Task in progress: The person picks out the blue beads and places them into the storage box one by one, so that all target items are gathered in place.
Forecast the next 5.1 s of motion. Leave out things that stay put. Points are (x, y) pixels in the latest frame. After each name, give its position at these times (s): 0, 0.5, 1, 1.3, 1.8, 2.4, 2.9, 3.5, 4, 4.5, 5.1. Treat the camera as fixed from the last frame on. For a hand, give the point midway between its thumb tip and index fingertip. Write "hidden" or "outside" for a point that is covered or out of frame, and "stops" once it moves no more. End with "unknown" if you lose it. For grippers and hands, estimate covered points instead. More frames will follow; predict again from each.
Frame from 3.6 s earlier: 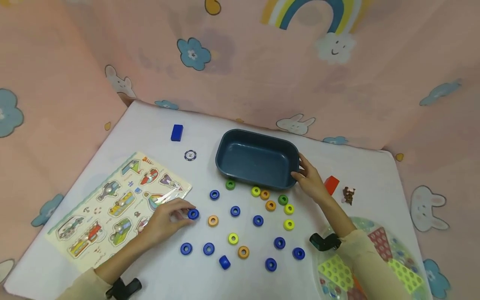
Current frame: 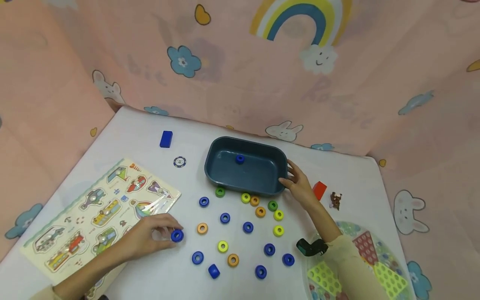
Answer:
blue ring bead: (177, 236) (214, 172) (249, 159) (251, 160) stops
blue ring bead: (204, 202) (204, 202) (204, 202) (204, 202) (204, 202) (204, 202) (204, 203) (213, 186) (250, 160) (263, 165) (261, 167)
left hand: (181, 238) (216, 175) (250, 161) (253, 162) (240, 158) (212, 186) (206, 206) (216, 190) (252, 162) (264, 166) (255, 169)

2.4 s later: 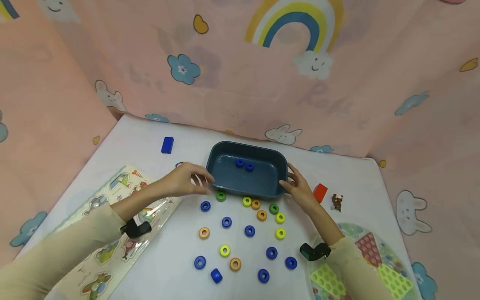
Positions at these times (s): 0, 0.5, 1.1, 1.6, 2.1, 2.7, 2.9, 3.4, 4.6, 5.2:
blue ring bead: (205, 206) (205, 208) (214, 190) (250, 163) (263, 168) stops
blue ring bead: (227, 222) (227, 222) (227, 222) (227, 222) (227, 222) (227, 222) (227, 222) (226, 224) (236, 175) (231, 161)
left hand: (213, 190) (208, 210) (217, 194) (252, 165) (265, 169) (256, 172) (247, 188) (231, 227) (239, 178) (235, 163)

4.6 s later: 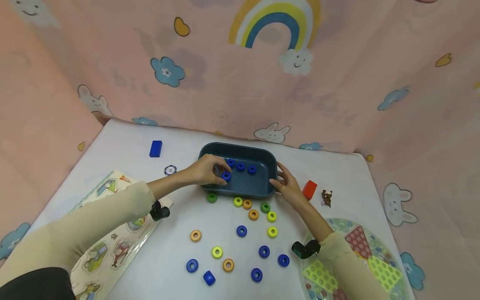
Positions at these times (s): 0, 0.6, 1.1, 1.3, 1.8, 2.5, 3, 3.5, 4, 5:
blue ring bead: (226, 177) (221, 162) stops
blue ring bead: (192, 266) (192, 266) (192, 266) (192, 266) (192, 266) (191, 261) (197, 213) (218, 167) (228, 168) (227, 172)
left hand: (229, 179) (225, 164) (223, 174) (216, 192) (196, 264) (194, 264) (200, 216) (220, 171) (229, 169) (212, 243)

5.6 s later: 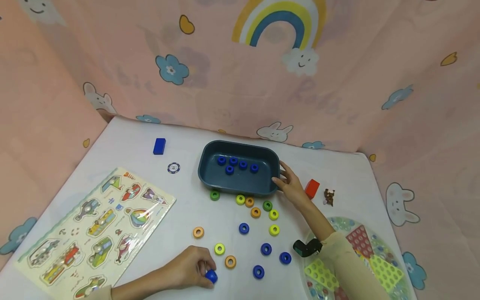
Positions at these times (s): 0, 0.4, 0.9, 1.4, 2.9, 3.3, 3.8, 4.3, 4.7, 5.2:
blue ring bead: (211, 276) (213, 255) (227, 190) (241, 167) (239, 173) stops
blue ring bead: (244, 228) (244, 228) (244, 228) (244, 228) (244, 228) (243, 230) (245, 220) (250, 174) stops
left hand: (215, 281) (216, 258) (229, 193) (243, 170) (204, 159) stops
right hand: (278, 169) (277, 169) (278, 169) (277, 169) (253, 200) (243, 233) (244, 223) (250, 177) (249, 171) (254, 171)

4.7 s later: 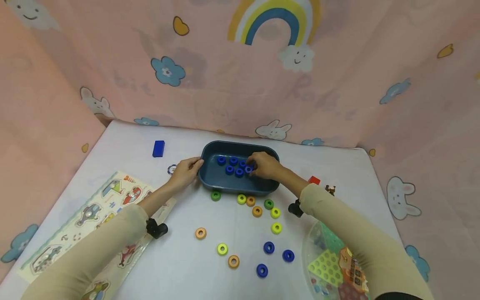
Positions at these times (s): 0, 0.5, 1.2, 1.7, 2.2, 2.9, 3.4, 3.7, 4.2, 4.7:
blue ring bead: (269, 247) (269, 247) (269, 247) (269, 249) (269, 241) (255, 170) (249, 163) (255, 160) (260, 160) (260, 160)
right hand: (249, 170) (254, 171) (269, 227) (268, 251) (269, 243) (255, 172) (250, 163) (255, 162) (272, 187) (285, 254)

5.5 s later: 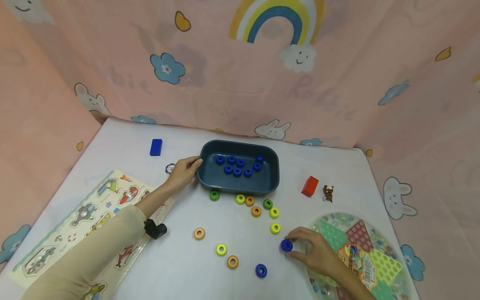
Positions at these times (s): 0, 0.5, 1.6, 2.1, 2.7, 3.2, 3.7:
blue ring bead: (287, 245) (268, 193) (252, 159) stops
blue ring bead: (261, 271) (261, 271) (261, 271) (261, 271) (261, 271) (259, 273) (265, 231)
right hand: (287, 248) (269, 196) (255, 160) (267, 178) (265, 248) (259, 275) (264, 233)

